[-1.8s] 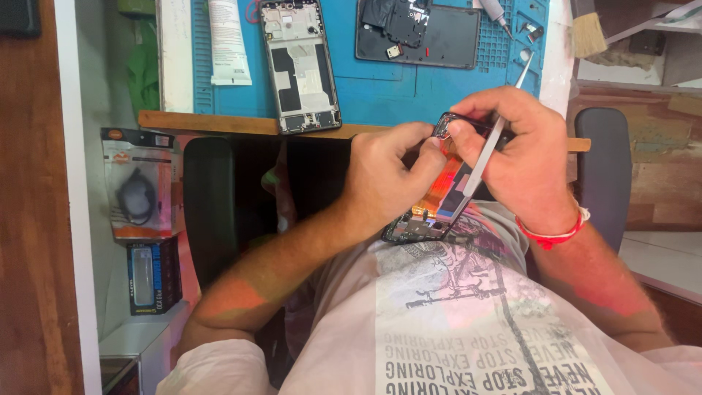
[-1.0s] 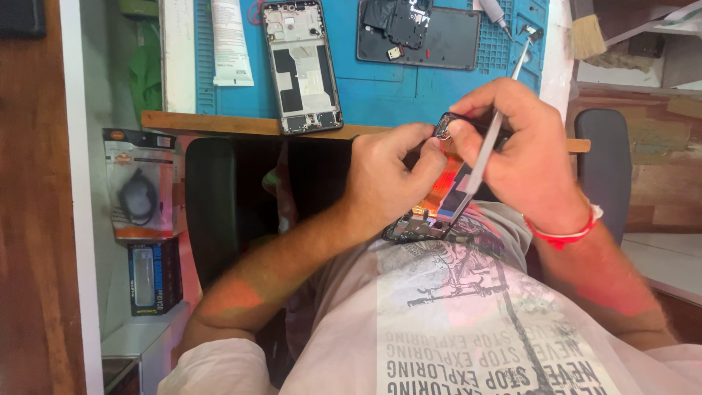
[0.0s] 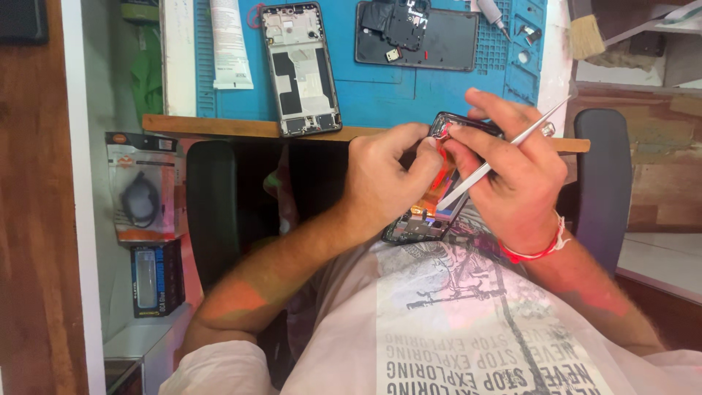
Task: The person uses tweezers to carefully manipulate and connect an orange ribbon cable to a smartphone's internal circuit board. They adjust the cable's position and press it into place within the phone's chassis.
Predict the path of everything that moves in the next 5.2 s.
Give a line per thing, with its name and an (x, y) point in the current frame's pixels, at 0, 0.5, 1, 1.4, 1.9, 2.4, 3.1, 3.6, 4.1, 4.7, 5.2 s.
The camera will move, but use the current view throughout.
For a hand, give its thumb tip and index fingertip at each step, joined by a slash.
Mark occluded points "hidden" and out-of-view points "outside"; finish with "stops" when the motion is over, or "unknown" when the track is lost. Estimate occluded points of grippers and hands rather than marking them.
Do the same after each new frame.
metal tweezers: (498, 157) (494, 156) (490, 163) (490, 177) (494, 180) (499, 180) (497, 171) (493, 170) stops
left hand: (432, 139)/(435, 133) (433, 141)/(434, 137) (439, 131)/(444, 122) (436, 140)/(436, 127) (444, 136)/(447, 125) (445, 143)/(453, 130) (443, 140)/(444, 109) (426, 136)/(438, 123) (428, 143)/(438, 128) (427, 141)/(433, 126) (430, 139)/(433, 123)
right hand: (449, 143)/(455, 127) (448, 146)/(456, 137) (447, 151)/(454, 141) (450, 171)/(449, 155) (456, 171)/(453, 155) (459, 172)/(455, 155) (448, 168)/(458, 154) (448, 170)/(455, 156) stops

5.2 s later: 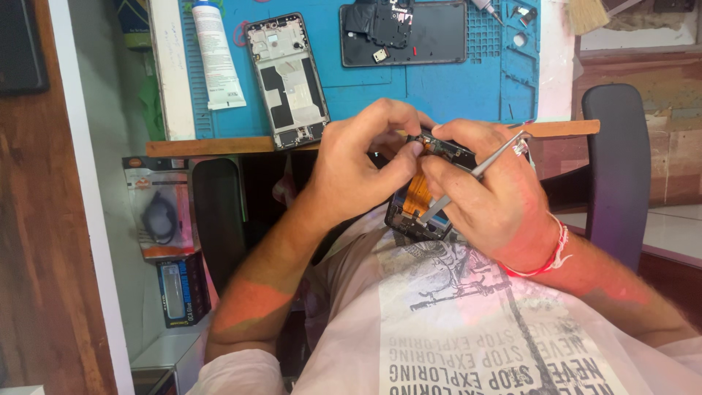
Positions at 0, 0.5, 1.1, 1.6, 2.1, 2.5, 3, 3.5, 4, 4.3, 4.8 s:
opened smartphone with orange ribbon cable: (433, 188) (432, 184) (433, 183) (445, 177) (470, 181) (465, 190) (463, 198) stops
metal tweezers: (475, 174) (474, 177) (475, 175) (504, 176) (537, 170) (526, 186) (531, 201) (532, 203) stops
left hand: (412, 143)/(411, 128) (419, 142)/(432, 125) (420, 143)/(434, 125) (405, 121)/(406, 97) (411, 131)/(414, 115) (402, 130)/(406, 128) (399, 142)/(405, 136) (411, 140)/(405, 133) (416, 144)/(408, 136) (418, 145)/(409, 138) (416, 146)/(418, 115)
right hand: (430, 172)/(432, 161) (432, 173)/(431, 163) (434, 176)/(430, 160) (456, 162)/(473, 118) (481, 159)/(496, 113) (474, 173)/(496, 130) (476, 188)/(499, 145) stops

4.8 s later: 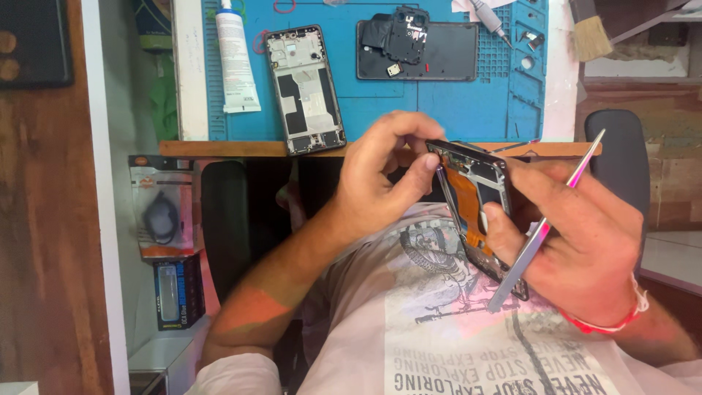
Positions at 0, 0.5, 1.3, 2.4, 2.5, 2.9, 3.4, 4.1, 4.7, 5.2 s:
opened smartphone with orange ribbon cable: (476, 212) (467, 207) (471, 191) (471, 194) (471, 194) (476, 194) (475, 197) (464, 191) (471, 199) (458, 198)
metal tweezers: (547, 221) (532, 218) (533, 185) (534, 196) (532, 198) (543, 197) (543, 202) (524, 202) (535, 194) (517, 199)
left hand: (433, 157)/(437, 128) (429, 156)/(443, 136) (433, 157)/(442, 121) (430, 151)/(445, 129) (430, 149)/(443, 129) (433, 157)/(452, 130) (434, 157)/(449, 131) (427, 149)/(440, 128) (430, 154)/(445, 123) (423, 148)/(436, 130)
right hand: (491, 204)/(516, 163) (480, 202)/(503, 163) (488, 171)/(505, 140) (486, 179)/(511, 151) (485, 181)/(509, 154) (492, 178)/(516, 149) (493, 181)/(513, 157) (481, 178)/(499, 148) (491, 176)/(509, 140) (474, 180)/(495, 147)

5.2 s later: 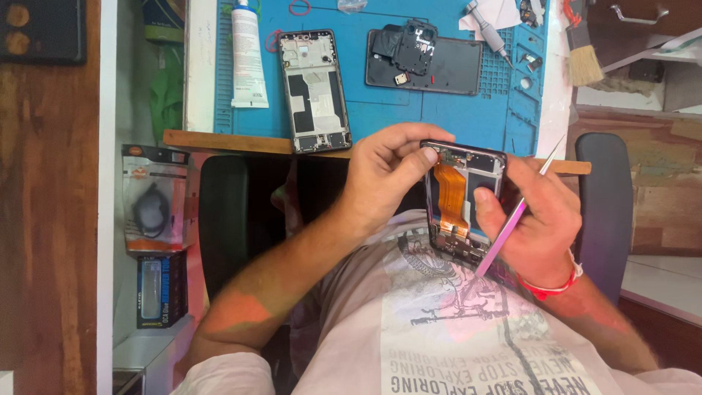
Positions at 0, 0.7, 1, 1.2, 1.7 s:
opened smartphone with orange ribbon cable: (463, 204) (469, 199) (473, 202) (475, 207) (477, 209)
metal tweezers: (520, 208) (529, 196) (532, 199) (534, 205) (541, 182)
left hand: (433, 154)/(446, 137) (423, 145)/(455, 122) (440, 181)/(464, 120) (444, 189)/(470, 126) (444, 198)/(474, 130)
right hand: (479, 188)/(501, 157) (490, 170)/(497, 135) (495, 174)/(501, 139) (494, 180)/(508, 141) (480, 168)/(493, 146)

